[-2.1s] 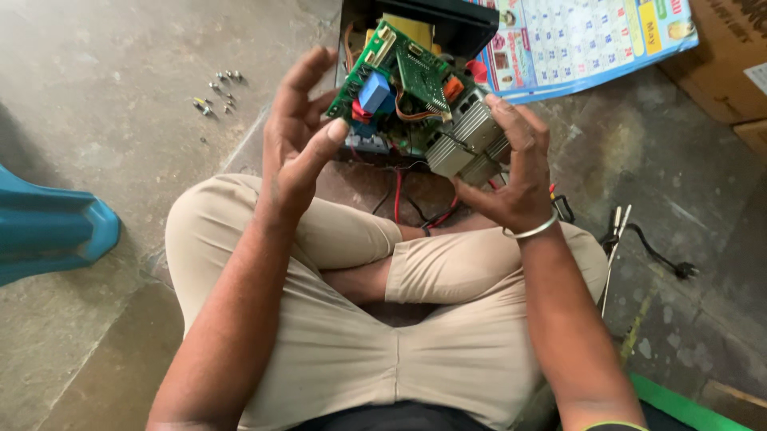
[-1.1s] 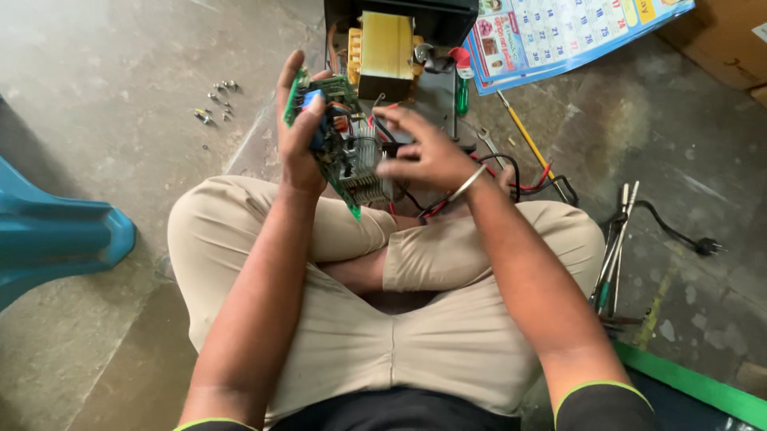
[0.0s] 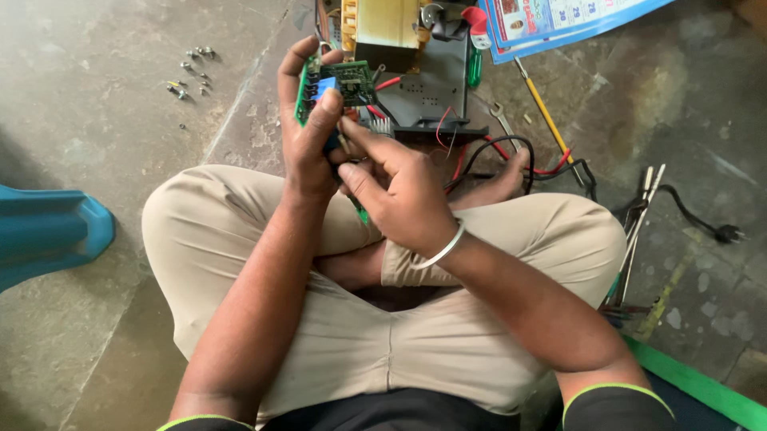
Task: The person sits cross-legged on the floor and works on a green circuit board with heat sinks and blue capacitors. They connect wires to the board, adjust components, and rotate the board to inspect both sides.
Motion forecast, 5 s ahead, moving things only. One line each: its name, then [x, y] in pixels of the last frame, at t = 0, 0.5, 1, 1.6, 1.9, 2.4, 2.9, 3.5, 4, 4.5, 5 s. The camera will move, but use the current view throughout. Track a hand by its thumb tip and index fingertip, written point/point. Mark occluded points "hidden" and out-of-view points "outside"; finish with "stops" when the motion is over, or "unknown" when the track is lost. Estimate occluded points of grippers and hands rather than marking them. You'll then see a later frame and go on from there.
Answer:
green circuit board with heat sinks: [342, 126] [351, 135] [337, 155] [353, 160] [352, 164] [352, 166] [355, 169] [356, 164] [359, 164] [354, 163] [368, 166]
small beige connector: hidden hidden hidden hidden [428, 109] [410, 124] [402, 136] hidden hidden hidden hidden
left hand: [332, 98]/[309, 43] [356, 137]/[322, 51] [302, 110]/[286, 61] [328, 110]/[311, 70] [333, 115]/[315, 70] [336, 109]/[325, 72] [341, 105]/[341, 72] [340, 88]/[351, 78] [344, 93]/[353, 84] [343, 95]/[349, 85] [364, 127]/[360, 95]
right hand: [348, 165]/[343, 120] [348, 156]/[349, 140] [527, 124]/[541, 109] [508, 72]/[508, 68] [432, 112]/[424, 103] [419, 127]/[407, 109] [406, 143]/[402, 126] [405, 141]/[401, 138] [395, 154]/[387, 142] [384, 145]/[377, 134] [364, 144]/[370, 136]

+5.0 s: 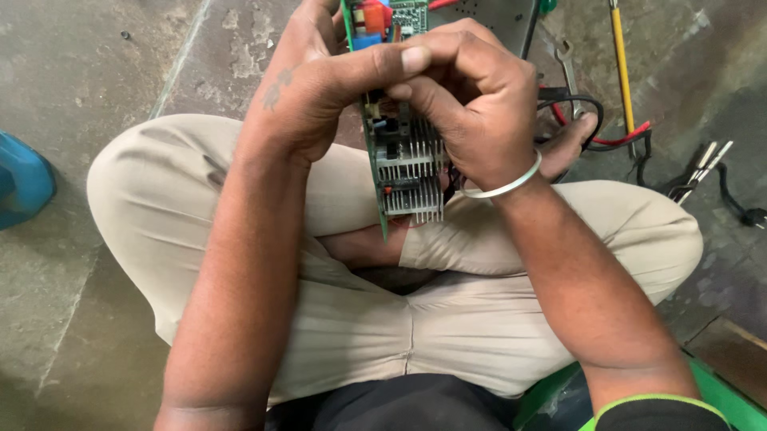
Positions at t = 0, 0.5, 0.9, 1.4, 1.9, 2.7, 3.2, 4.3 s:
green circuit board with heat sinks: [401, 117] [395, 117] [404, 116] [391, 110] [389, 113] [387, 114] stops
small beige connector: hidden [409, 69] [412, 56] [430, 45] [433, 36] [445, 35] [434, 49] hidden
left hand: [405, 58]/outside [404, 39]/[399, 19] [415, 64]/outside [384, 74]/outside [383, 73]/[391, 2] [385, 72]/[398, 24] [381, 72]/[393, 11] [382, 77]/[381, 21]
right hand: [396, 83]/[405, 70] [422, 71]/[409, 41] [418, 67]/[409, 37] [446, 49]/[426, 20] [446, 45]/[429, 25] [465, 43]/[444, 14] [434, 61]/[417, 28] [419, 116]/[414, 90]

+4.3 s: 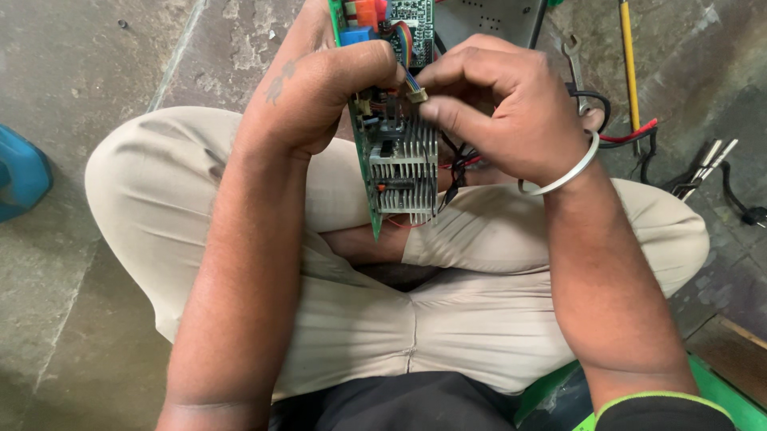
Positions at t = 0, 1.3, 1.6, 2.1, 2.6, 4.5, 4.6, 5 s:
green circuit board with heat sinks: [391, 114] [390, 117] [401, 117] [393, 124] [394, 123] [374, 123] [380, 122] [379, 134]
small beige connector: hidden [428, 82] [416, 81] [407, 91] [422, 70] hidden hidden hidden
left hand: [390, 71]/[391, 12] [395, 60]/[400, 18] [417, 30]/[402, 18] [399, 41]/[370, 18] [390, 36]/[360, 15] unknown
right hand: [427, 112]/[422, 85] [435, 89]/[428, 75] [420, 84]/[421, 81] [412, 90]/[416, 82] [450, 72]/[440, 60] [410, 74]/[410, 74] [401, 86]/[407, 83] [396, 93]/[403, 79]

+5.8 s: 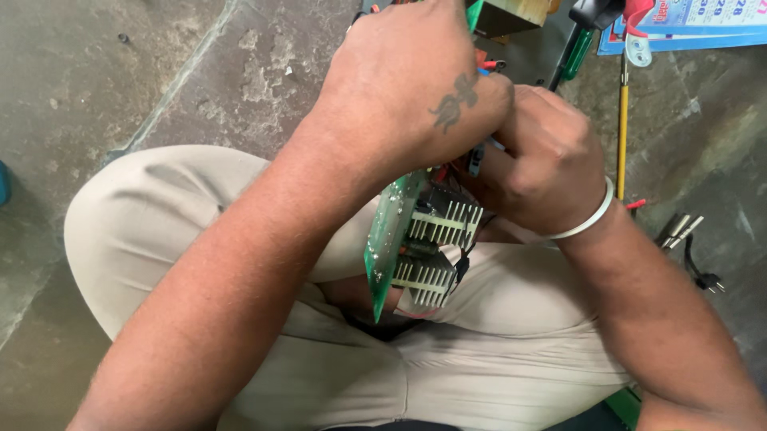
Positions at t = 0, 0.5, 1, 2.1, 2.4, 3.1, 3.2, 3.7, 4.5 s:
left hand: [479, 80]/[447, 44] [477, 79]/[432, 33] [471, 76]/[428, 32] [473, 85]/[428, 36] [471, 84]/[427, 33] [468, 84]/[428, 30] [467, 84]/[430, 30] [469, 87]/[446, 25] [465, 84]/[441, 69]
right hand: [451, 158]/[467, 138] [442, 157]/[460, 130] [434, 155]/[456, 123] [471, 163]/[487, 153] [473, 159]/[484, 148] [461, 154]/[471, 132] [459, 152]/[469, 130] [451, 151]/[462, 123] [440, 159]/[454, 135]

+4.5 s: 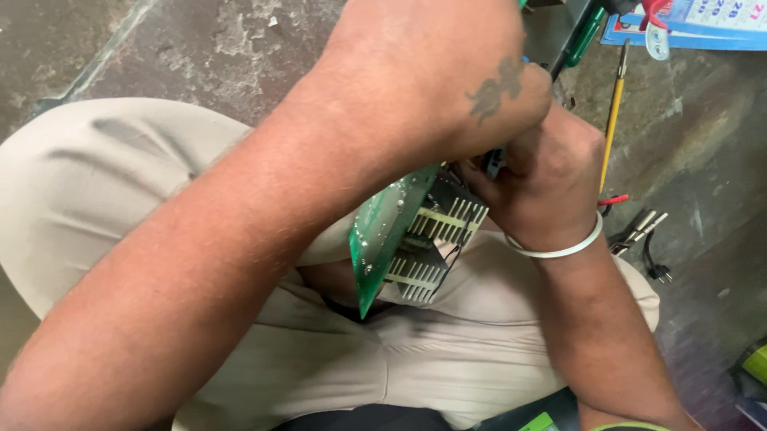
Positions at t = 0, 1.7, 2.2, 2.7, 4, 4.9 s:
green circuit board with heat sinks: [437, 180] [431, 177] [431, 166] [431, 163] [436, 155] [440, 151]

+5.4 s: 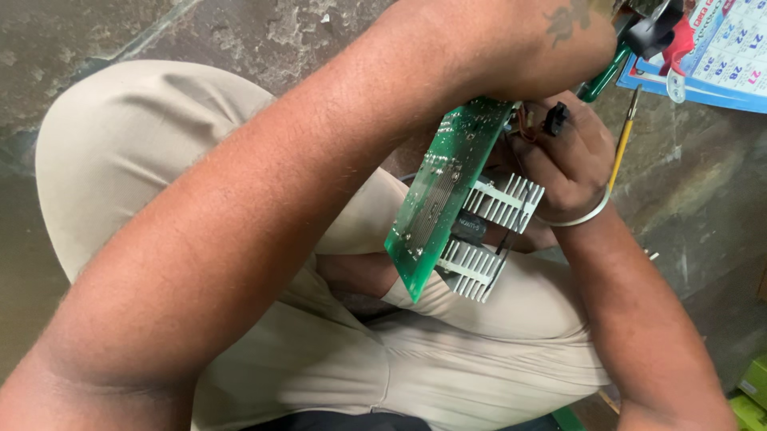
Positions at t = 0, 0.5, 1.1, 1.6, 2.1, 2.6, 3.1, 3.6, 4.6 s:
green circuit board with heat sinks: [485, 150] [477, 152] [479, 175] [510, 168] [515, 167] [514, 166] [521, 168] [529, 165] [535, 169]
left hand: [575, 26]/[585, 20] [579, 41]/[572, 29] [588, 85]/[598, 12] [607, 124]/[610, 31] [607, 125]/[618, 36] [608, 125]/[625, 33] [618, 124]/[634, 35] [599, 129]/[638, 47] [601, 146]/[643, 56]
right hand: [507, 135]/[521, 131] [497, 142]/[513, 125] [506, 143]/[494, 131] [502, 147]/[506, 161] [507, 144]/[509, 158] [508, 137]/[505, 152] [506, 156]/[511, 147] [520, 145]/[519, 158] [520, 137]/[518, 124]

